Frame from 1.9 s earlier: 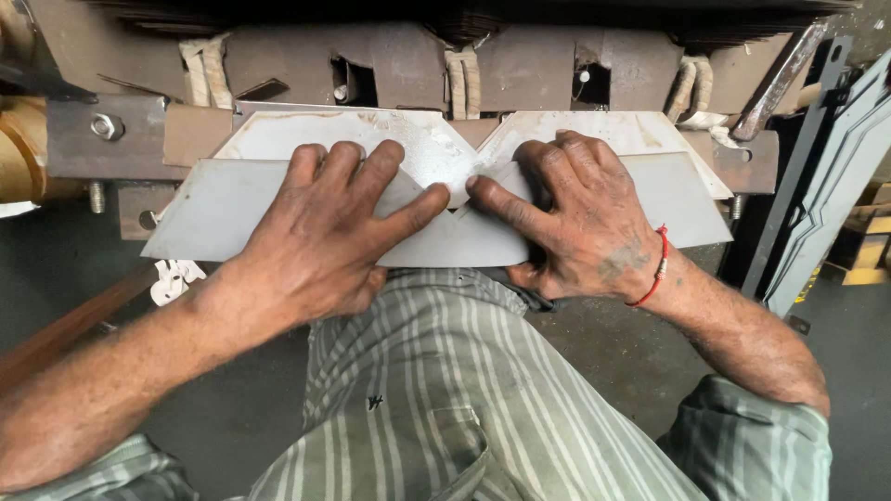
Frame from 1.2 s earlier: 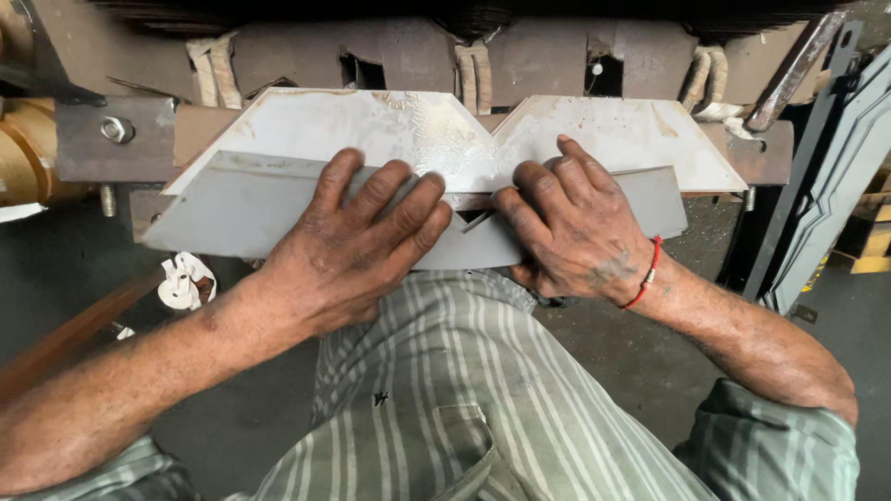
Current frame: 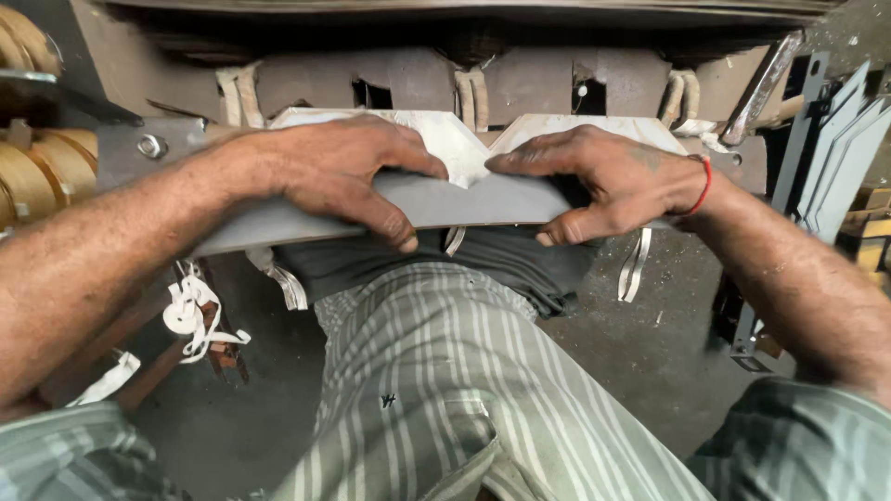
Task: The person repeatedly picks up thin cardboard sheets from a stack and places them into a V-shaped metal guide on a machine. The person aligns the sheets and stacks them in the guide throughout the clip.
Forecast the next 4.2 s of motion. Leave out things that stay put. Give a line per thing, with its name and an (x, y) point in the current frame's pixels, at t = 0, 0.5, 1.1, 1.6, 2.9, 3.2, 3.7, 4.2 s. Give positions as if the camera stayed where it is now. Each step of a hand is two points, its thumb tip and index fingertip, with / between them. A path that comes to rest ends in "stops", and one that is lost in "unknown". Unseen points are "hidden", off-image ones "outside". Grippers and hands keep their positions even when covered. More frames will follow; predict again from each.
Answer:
grey V-notched metal sheets: (452, 205) (487, 201) (569, 132) (622, 100) (779, 21) (794, 22) (798, 25) (795, 35)
left hand: (402, 255)/(439, 177) (402, 253)/(444, 211) (528, 170)/(566, 73) (426, 107)/(402, 56) outside outside outside outside
right hand: (539, 247)/(490, 164) (564, 221)/(524, 167) (596, 170)/(627, 95) (843, 124)/(861, 99) (747, 62)/(796, 35) (762, 59)/(817, 26) (762, 60)/(807, 34) (762, 57)/(798, 39)

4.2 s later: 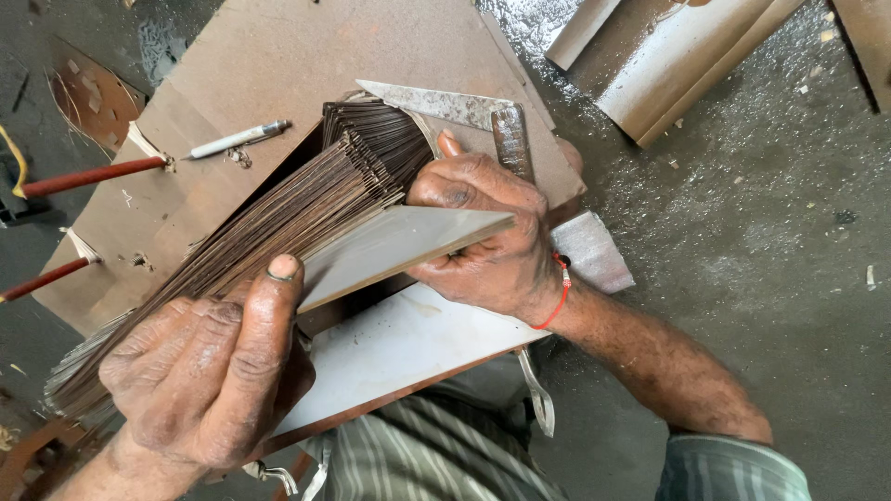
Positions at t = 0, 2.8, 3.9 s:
left hand: (250, 311)/(272, 257) (147, 371)/(156, 375) (124, 380)/(154, 398)

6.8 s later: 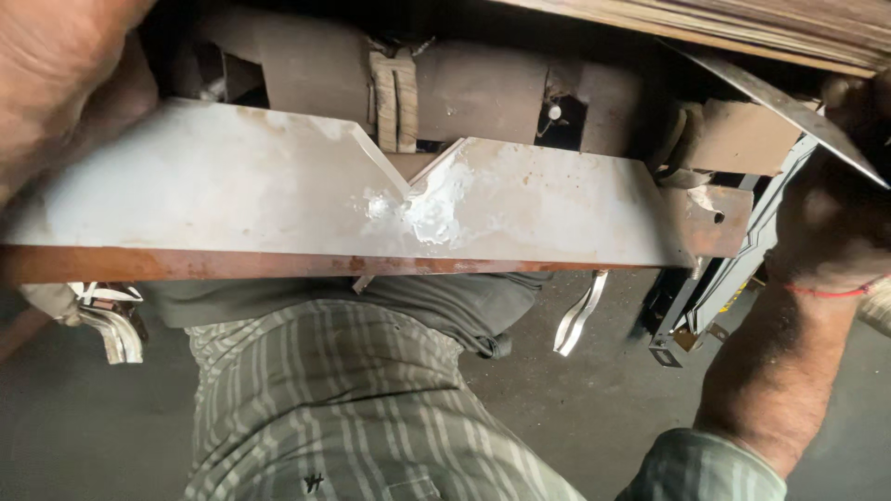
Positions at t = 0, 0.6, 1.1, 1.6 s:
pointed steel blade: (787, 109) (703, 123) (682, 99) outside
left hand: (171, 11)/outside (119, 2)/outside outside outside
right hand: (835, 116)/(837, 111) (755, 102)/(775, 81) (719, 95)/(753, 68) outside

